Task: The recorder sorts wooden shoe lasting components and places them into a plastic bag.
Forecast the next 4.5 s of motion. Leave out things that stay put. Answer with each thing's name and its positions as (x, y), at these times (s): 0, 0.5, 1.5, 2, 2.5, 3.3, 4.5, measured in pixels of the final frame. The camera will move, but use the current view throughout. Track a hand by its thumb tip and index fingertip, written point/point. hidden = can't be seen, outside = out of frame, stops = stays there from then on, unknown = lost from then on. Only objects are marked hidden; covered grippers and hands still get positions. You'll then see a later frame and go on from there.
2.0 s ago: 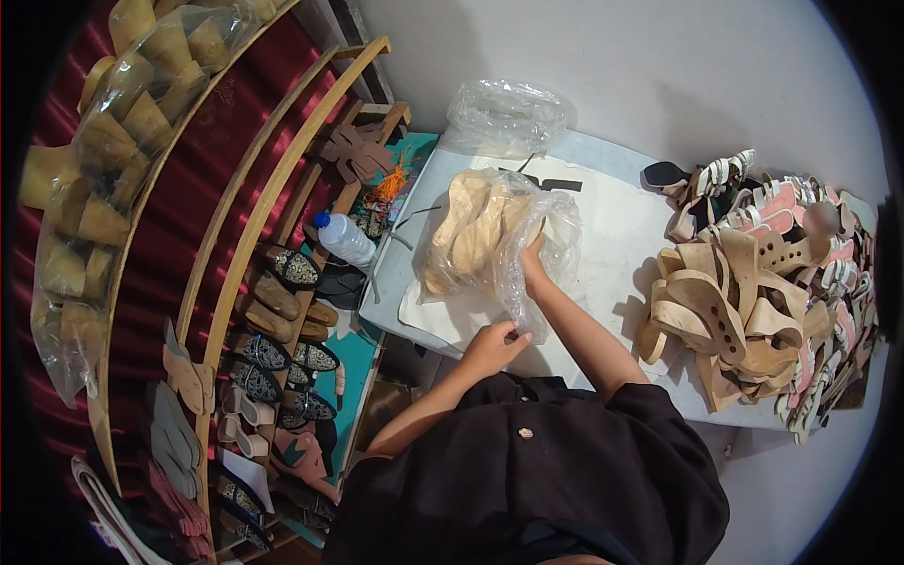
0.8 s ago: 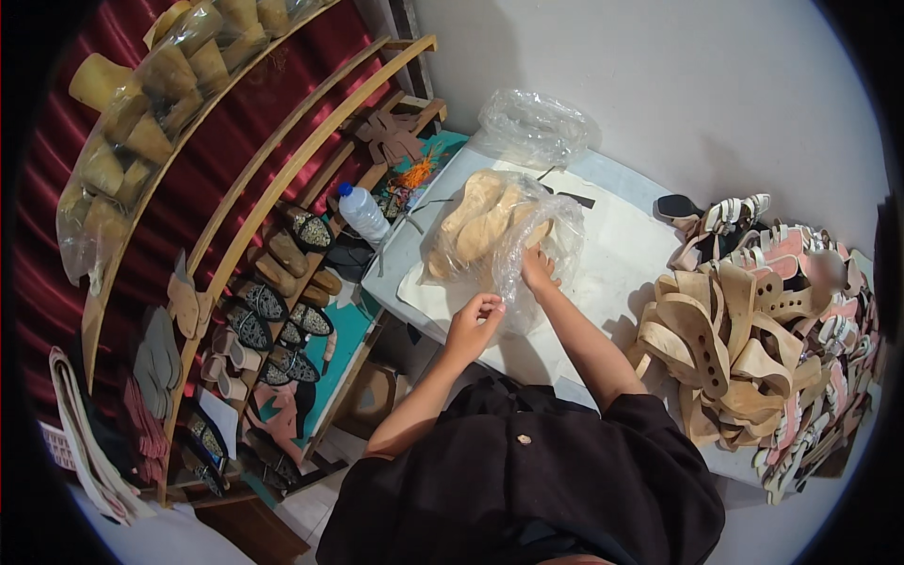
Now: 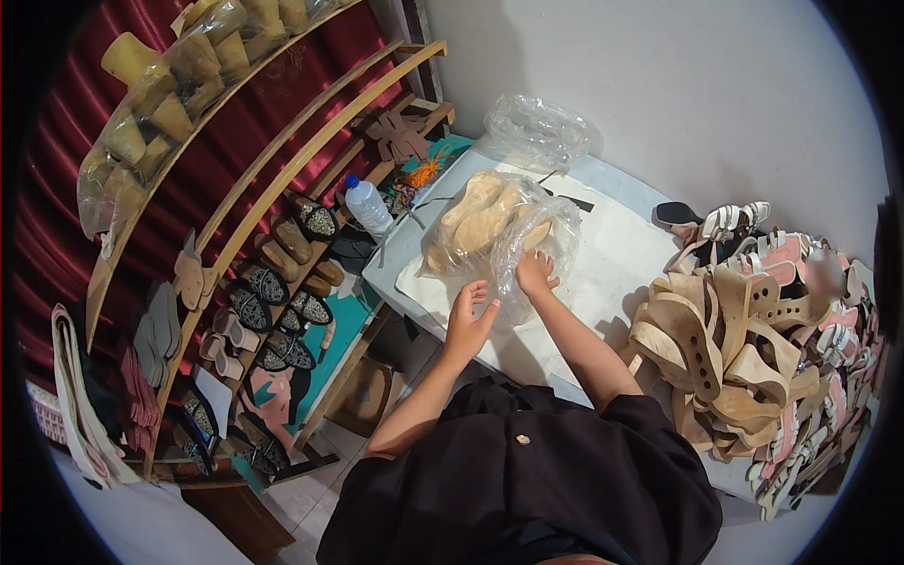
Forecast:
pair of pale wooden wedge soles: (518, 234) (519, 237) (519, 237) (519, 237) (519, 237) (498, 234) (501, 232)
left hand: (496, 305)/(483, 285) (475, 272)/(460, 250) (483, 273)/(470, 247) (519, 289)/(495, 252) (553, 275)/(567, 258) (509, 260)/(526, 244) (526, 262)/(537, 254)
right hand: (514, 251)/(529, 251) (501, 277)/(520, 253) (527, 287)/(535, 262) (558, 312)/(566, 289) (553, 293)/(567, 274) (577, 248)/(581, 251) (600, 249)/(600, 205)

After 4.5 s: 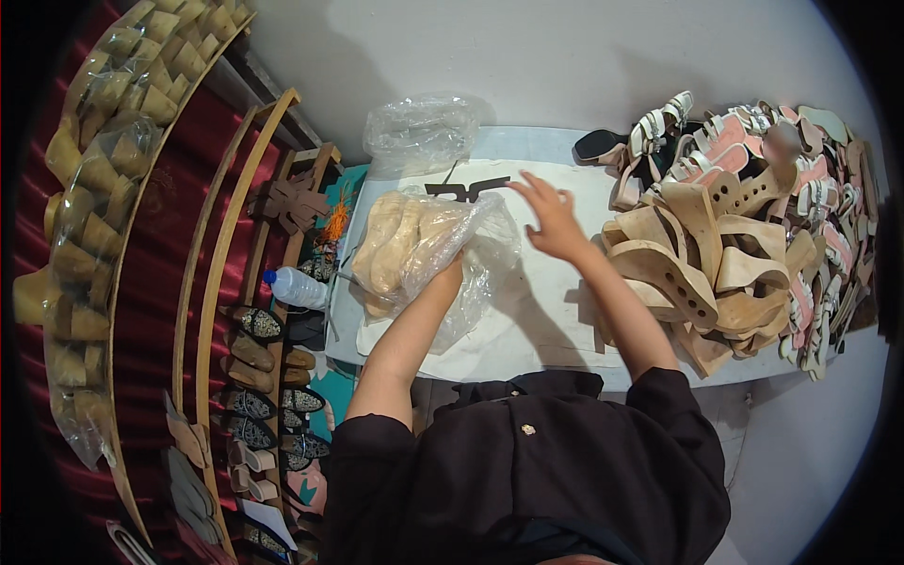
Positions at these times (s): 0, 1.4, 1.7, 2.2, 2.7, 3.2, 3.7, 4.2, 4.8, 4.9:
clear plastic bag of wooden soles: (435, 258) (440, 256) (436, 260) (436, 260) (431, 258) (428, 263) (439, 270) (449, 269) stops
right hand: (534, 228)/(513, 186) (534, 293)/(537, 277) (537, 292)/(542, 264) (434, 297)/(413, 267) (445, 279)/(415, 257) (454, 294)/(425, 250) (541, 291)/(534, 280) (565, 236)/(558, 226) (603, 314)/(611, 281) (623, 319)/(633, 289)

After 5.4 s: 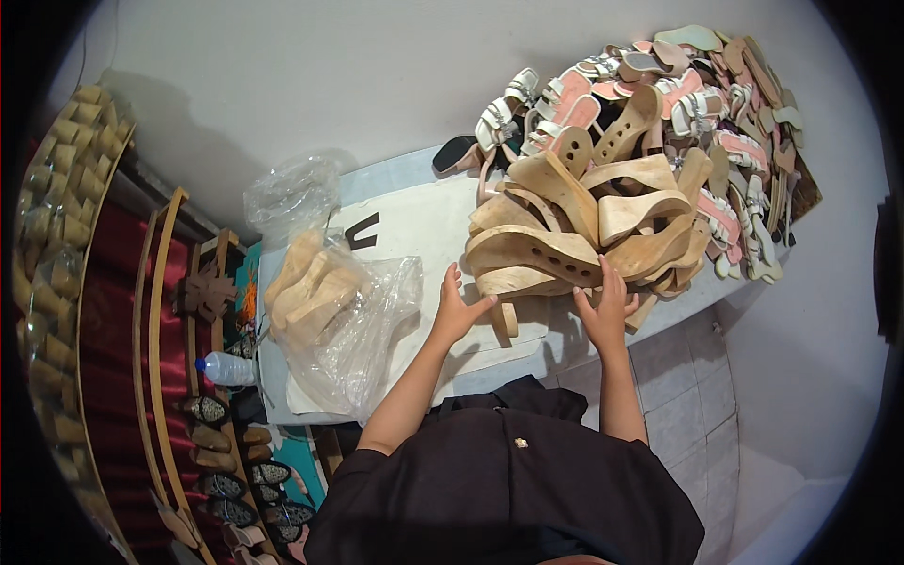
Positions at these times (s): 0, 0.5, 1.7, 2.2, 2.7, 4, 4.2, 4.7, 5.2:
pair of wooden wedge soles with holes: (533, 263) (538, 271) (554, 275) (539, 285) (507, 284) (492, 285) (489, 294) (477, 351) (468, 354)
left hand: (492, 298)/(454, 264) (490, 261)/(482, 244) (496, 303)/(478, 262) (495, 316)/(489, 275) (489, 315)/(486, 276) (448, 289)/(447, 267) (424, 299)/(432, 269) (429, 371)/(419, 336) (431, 383)/(413, 353)
right hand: (580, 292)/(606, 259) (584, 278)/(602, 265) (609, 289)/(630, 271) (576, 321)/(603, 281) (542, 321)/(557, 280) (532, 329)/(547, 288) (535, 333)/(547, 291) (535, 375)/(534, 334) (525, 374)/(522, 340)

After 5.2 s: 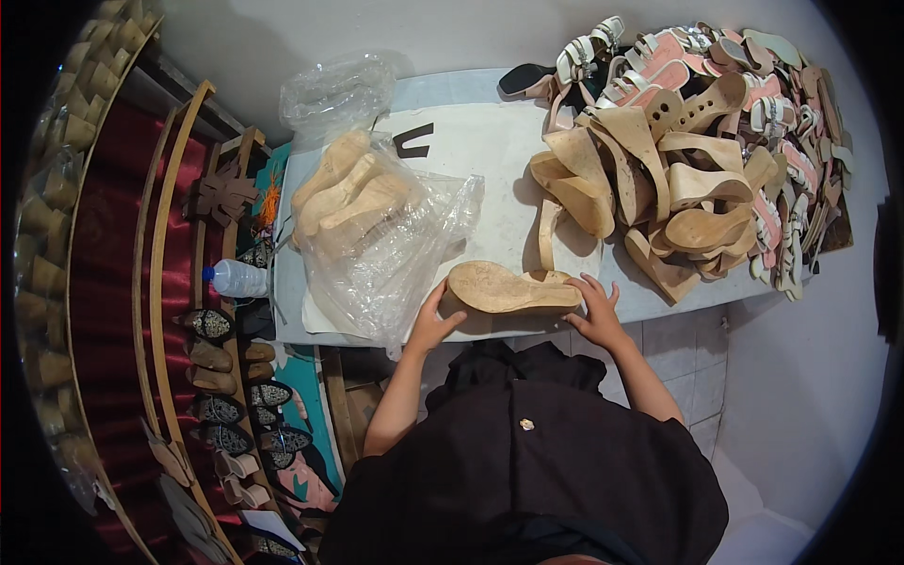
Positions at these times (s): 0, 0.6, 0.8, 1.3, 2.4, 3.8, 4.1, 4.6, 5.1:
clear plastic bag of wooden soles: (379, 233) (379, 233) (379, 233) (379, 233) (379, 233) (377, 222) (368, 230) stops
pair of wooden wedge soles with holes: (513, 290) (504, 286) (500, 288) (493, 281) (498, 280) (498, 299) (461, 294) (450, 317) (437, 259)
left hand: (467, 315)/(452, 279) (470, 296)/(447, 269) (471, 297)/(449, 270) (484, 302)/(463, 282) (488, 285)/(490, 276) (424, 294)/(407, 265) (395, 280)/(388, 272) (383, 273)/(380, 264) (384, 316)/(371, 309)
right hand: (566, 321)/(570, 285) (553, 318)/(558, 275) (544, 310)/(552, 255) (520, 309)/(505, 278) (496, 286)/(502, 276) (497, 287)/(481, 290) (458, 278)/(442, 288) (429, 294)/(423, 311) (451, 200)/(411, 225)

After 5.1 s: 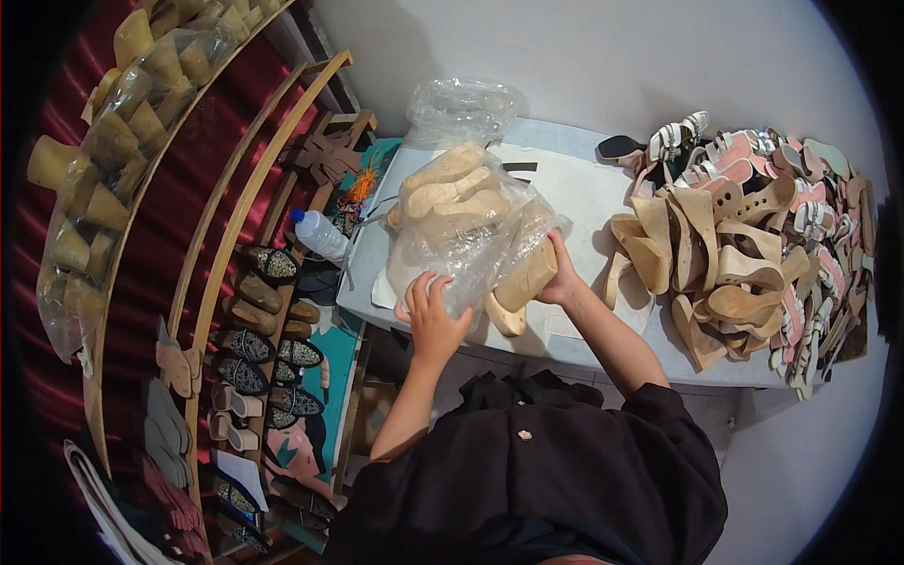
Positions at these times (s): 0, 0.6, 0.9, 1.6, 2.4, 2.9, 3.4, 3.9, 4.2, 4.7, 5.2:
pair of wooden wedge soles with holes: (524, 271) (494, 257) (502, 248) (482, 248) (487, 253) (486, 257) (489, 250) (479, 254) (476, 254) (468, 254) (483, 253)
left hand: (469, 302)/(461, 292) (465, 317)/(454, 312) (494, 356)/(485, 351) (494, 340)/(490, 337) (456, 315)/(454, 311) (545, 315)/(555, 299) (523, 255)/(518, 218) (514, 256)/(506, 228) (514, 258)/(505, 231) (512, 255)/(500, 232) (518, 256)/(510, 232)
right hand: (551, 226)/(509, 237) (531, 215)/(491, 221) (531, 211)/(490, 210) (503, 222)/(476, 221) (473, 235)/(465, 240) (542, 286)/(547, 271) (543, 261)/(558, 247) (559, 256)/(562, 258) (560, 260)/(563, 256) (551, 262)/(550, 252) (572, 283)/(580, 277)

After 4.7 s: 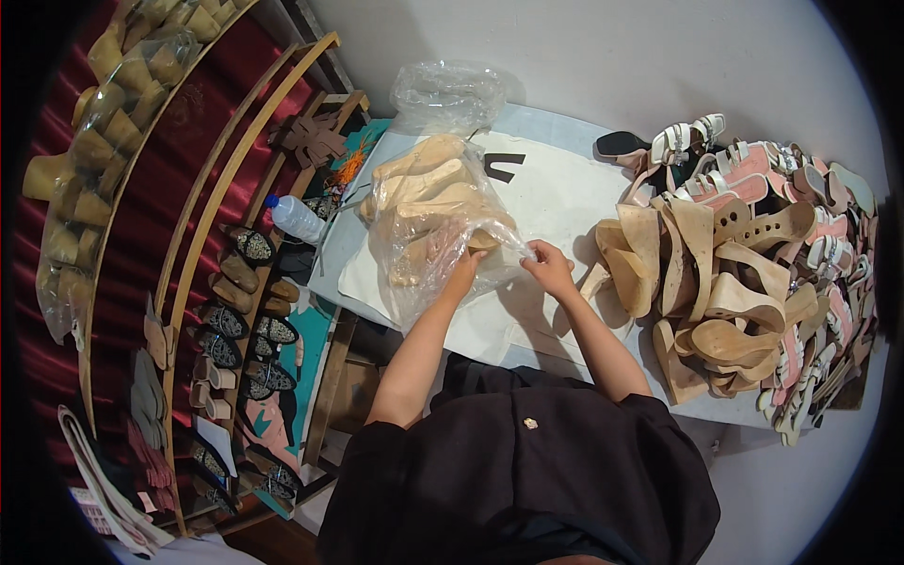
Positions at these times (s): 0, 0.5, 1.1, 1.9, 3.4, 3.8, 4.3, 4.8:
clear plastic bag of wooden soles: (438, 223) (453, 228) (457, 246) (449, 245) (449, 278) (452, 281) (449, 282) (454, 276)
left hand: (486, 252)/(477, 227) (490, 255)/(485, 229) (484, 265)/(489, 235) (423, 334)/(385, 328) (388, 357)/(387, 350) (409, 373)/(410, 369) (403, 369)/(402, 360) (416, 369)/(395, 353)
right hand: (526, 265)/(529, 253) (540, 293)/(550, 287) (563, 332)/(566, 328) (526, 321)/(560, 286) (550, 317)/(554, 304) (584, 314)/(585, 308) (582, 329)/(584, 318) (602, 371)/(608, 360)

